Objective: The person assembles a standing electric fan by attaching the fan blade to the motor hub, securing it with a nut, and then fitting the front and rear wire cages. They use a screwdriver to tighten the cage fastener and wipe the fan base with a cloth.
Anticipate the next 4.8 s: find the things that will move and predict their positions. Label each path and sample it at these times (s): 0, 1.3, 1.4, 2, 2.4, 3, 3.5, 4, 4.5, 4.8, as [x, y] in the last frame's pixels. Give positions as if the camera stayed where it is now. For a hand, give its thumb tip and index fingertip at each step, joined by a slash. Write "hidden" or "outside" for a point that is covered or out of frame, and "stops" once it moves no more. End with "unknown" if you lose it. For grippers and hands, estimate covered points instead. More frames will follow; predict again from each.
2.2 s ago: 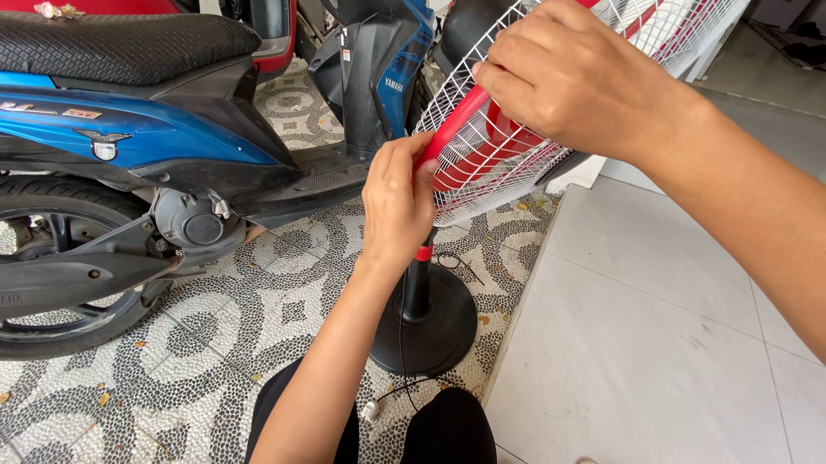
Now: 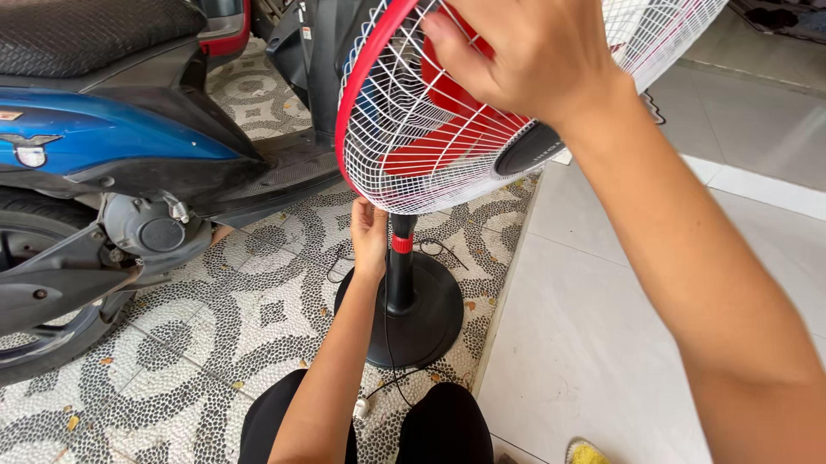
red and white standing fan: [465, 135] [443, 131] [444, 131] [423, 193] [450, 227] [450, 227] [450, 227] [419, 188] [442, 175] [410, 178]
black-handled screwdriver: hidden hidden hidden hidden [460, 407] [473, 393] [463, 408] [441, 284] [429, 274] [464, 310]
left hand: [380, 202]/[380, 196] [398, 214]/[388, 199] [398, 214]/[388, 199] [397, 228]/[380, 220] [439, 290]/[434, 290] [400, 295]/[394, 293] [386, 238]/[381, 224] [398, 219]/[399, 210] [402, 204]/[420, 208] [387, 183]/[397, 169]
right hand: [465, 32]/[464, 14] [416, 217]/[404, 209] [416, 217]/[405, 209] [464, 330]/[462, 325] outside [451, 399]/[455, 403] [448, 421]/[452, 426] [443, 300]/[446, 286] [436, 284]/[446, 272] [464, 304]/[473, 285]

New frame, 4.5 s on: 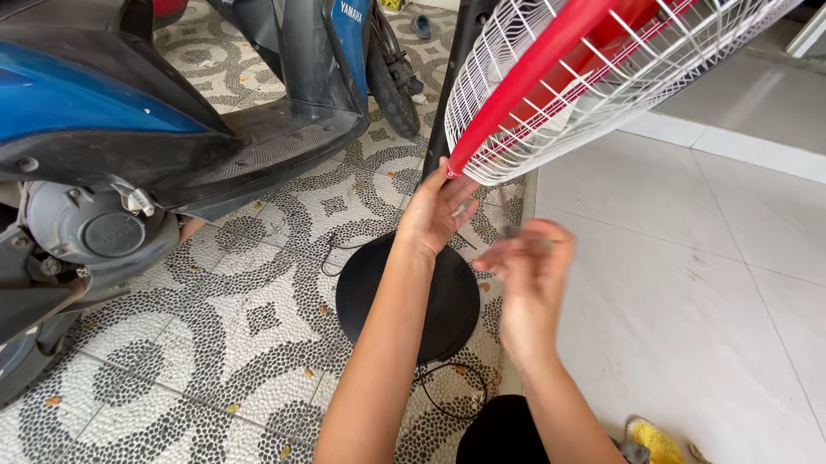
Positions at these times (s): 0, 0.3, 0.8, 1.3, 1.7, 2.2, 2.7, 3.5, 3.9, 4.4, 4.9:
red and white standing fan: [568, 90] [587, 69] [633, 66] [631, 81] [599, 96] [591, 106] [578, 118] [589, 110] [600, 113] [605, 109] [597, 108]
black-handled screwdriver: [512, 235] [543, 276] [635, 164] [631, 171] [628, 177] [625, 183] [510, 241] [509, 213] [520, 221] [512, 220] [508, 211]
left hand: [441, 160]/[458, 165] [441, 127]/[450, 110] [463, 133]/[479, 116] [502, 157]/[512, 145] [480, 163]/[496, 167] [482, 160]/[495, 171] [482, 163]/[498, 167] [487, 170]/[494, 172] [495, 172]/[510, 173] [497, 173]/[511, 173] [492, 172]/[501, 173]
right hand: [514, 247]/[525, 231] [534, 270]/[543, 247] [640, 143]/[646, 116] [655, 95]/[643, 77] [657, 102]/[620, 89] [609, 178]/[606, 174] [505, 246]/[517, 243] [504, 230]/[516, 212] [518, 234]/[526, 220] [514, 228]/[519, 244] [511, 240]/[522, 228]

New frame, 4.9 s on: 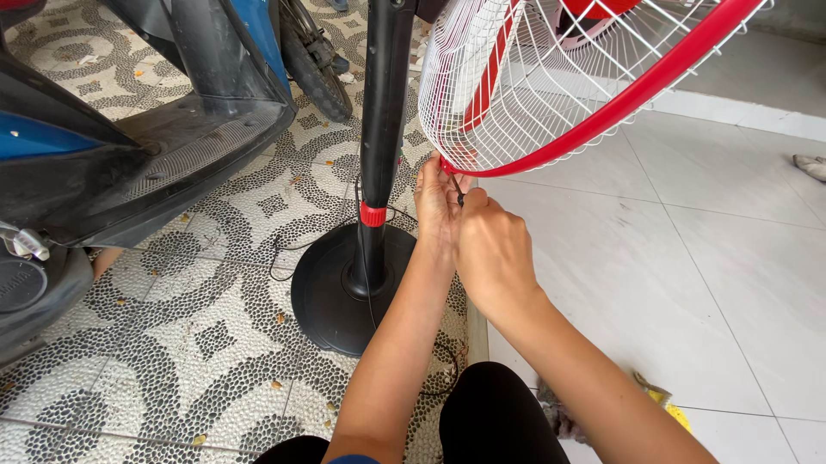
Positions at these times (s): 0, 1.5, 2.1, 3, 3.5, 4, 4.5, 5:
red and white standing fan: [542, 77] [518, 71] [512, 80] [510, 81] [511, 81] [501, 68] [450, 17] [442, 25]
black-handled screwdriver: [461, 197] [448, 205] [448, 202] [450, 206] [447, 213] [444, 224] [485, 258] [649, 44]
left hand: [437, 154]/[446, 153] [420, 155]/[438, 152] [422, 157]/[440, 165] [424, 157]/[442, 159] [424, 151]/[445, 156] [412, 161]/[429, 156] [363, 158]/[391, 163] [326, 176]/[353, 184]
right hand: [467, 226]/[477, 212] [453, 205]/[446, 218] [457, 195]/[453, 209] [461, 204]/[447, 215] [452, 192]/[438, 207] [445, 193]/[436, 193] [492, 230]/[473, 246] [643, 30]/[633, 19]

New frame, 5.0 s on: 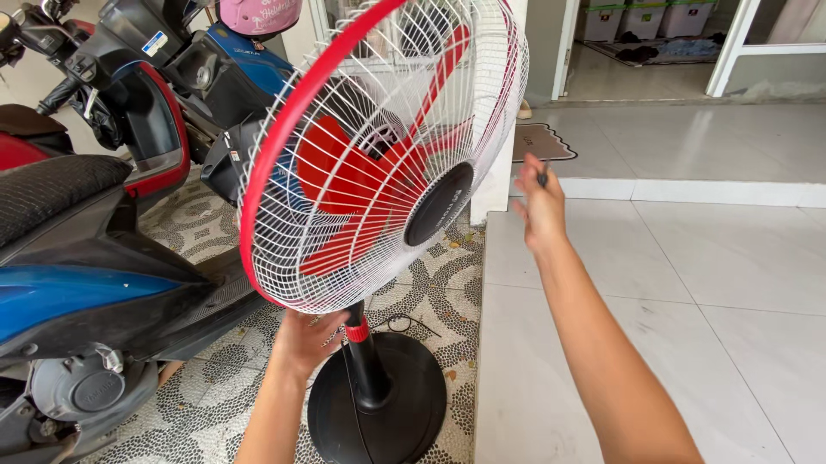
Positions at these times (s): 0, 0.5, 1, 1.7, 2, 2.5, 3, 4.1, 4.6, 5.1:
red and white standing fan: [387, 180] [390, 176] [358, 206] [340, 222] [335, 214] [353, 223] [344, 283] stops
black-handled screwdriver: [542, 177] [501, 152] [531, 180] [550, 191] [547, 187] [534, 229] [572, 462] outside stops
yellow cloth: outside outside outside outside outside outside outside outside outside [611, 462]
black power cord with white plug: [357, 419] [357, 419] [357, 419] [357, 419] [357, 419] [357, 419] [357, 419] outside outside outside
left hand: [294, 298]/[319, 301] [273, 264]/[248, 246] [113, 209]/[113, 198] [98, 198]/[126, 205] [109, 220]/[140, 221] [183, 282]/[212, 272] [237, 383]/[253, 411] outside [382, 419]/[390, 427] [376, 404]/[396, 410]
right hand: [529, 169]/[527, 160] [505, 125]/[496, 122] [527, 154]/[520, 141] [534, 187]/[534, 172] [533, 181]/[532, 167] [516, 228]/[519, 223] [560, 458]/outside [367, 460]/[358, 447] [550, 460]/[568, 433] [606, 462]/[613, 437]

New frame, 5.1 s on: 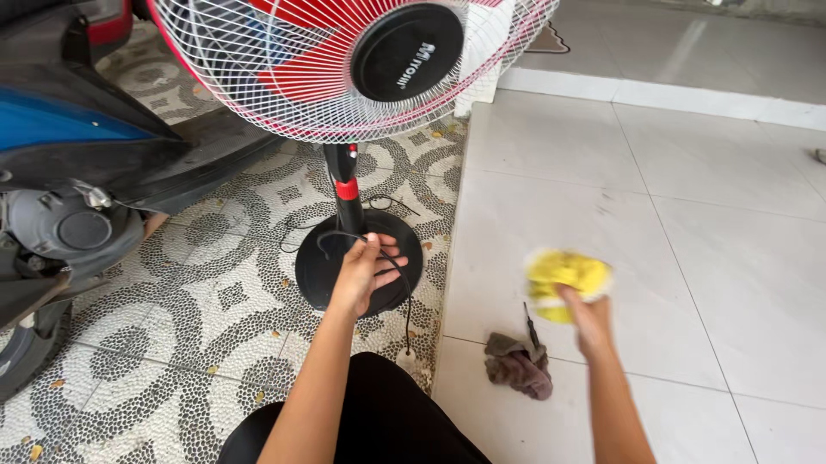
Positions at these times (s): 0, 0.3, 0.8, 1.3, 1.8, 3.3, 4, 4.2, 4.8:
yellow cloth: [565, 281] [383, 264] [371, 276] [394, 289] [403, 306] [351, 229] [326, 227] [332, 207] [311, 167]
black power cord with white plug: [374, 245] [343, 246] [332, 245] [331, 252] [256, 231] [236, 280] [251, 256] [245, 246] [203, 240]
left hand: [373, 236]/[390, 244] [378, 261]/[379, 250] [340, 239]/[334, 248] [350, 246]/[353, 260] [289, 231]/[316, 244] [224, 277]/[224, 302] [248, 253]/[234, 275] [223, 244]/[222, 274] [151, 268]/[149, 301]
right hand: [558, 293]/[566, 278] [382, 269]/[384, 248] [369, 287]/[375, 261] [401, 289]/[403, 272] [411, 289]/[412, 273] [374, 210]/[355, 204] [342, 208]/[326, 208] [350, 186]/[341, 186] [342, 144]/[326, 138]

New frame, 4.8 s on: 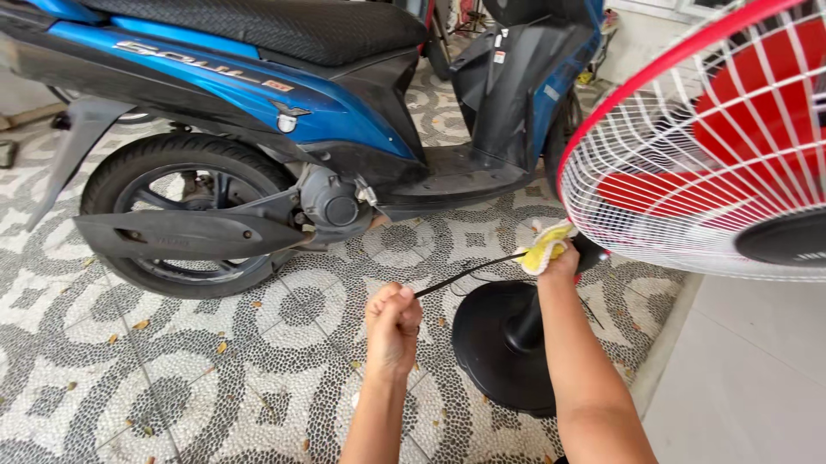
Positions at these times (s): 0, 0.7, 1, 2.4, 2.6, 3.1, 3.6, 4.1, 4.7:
yellow cloth: [546, 246] [485, 319] [567, 245] [547, 401] [555, 409] [515, 325] [535, 398] [508, 304] [554, 389]
black power cord with white plug: [445, 281] [421, 266] [412, 266] [450, 229] [458, 182] [476, 179] [475, 169] [492, 174] [502, 225]
left hand: [406, 290]/[392, 316] [400, 271]/[401, 300] [387, 274]/[389, 302] [443, 247]/[456, 233] [446, 208]/[457, 192] [468, 193]/[482, 179] [472, 179]/[485, 165] [489, 185]/[500, 174] [498, 181]/[512, 175]
right hand: [569, 227]/[556, 215] [498, 284]/[515, 273] [549, 272]/[557, 233] [548, 389]/[554, 367] [542, 377]/[558, 363] [510, 336]/[517, 314] [536, 404]/[533, 389] [488, 311]/[492, 294] [562, 405]/[565, 387]

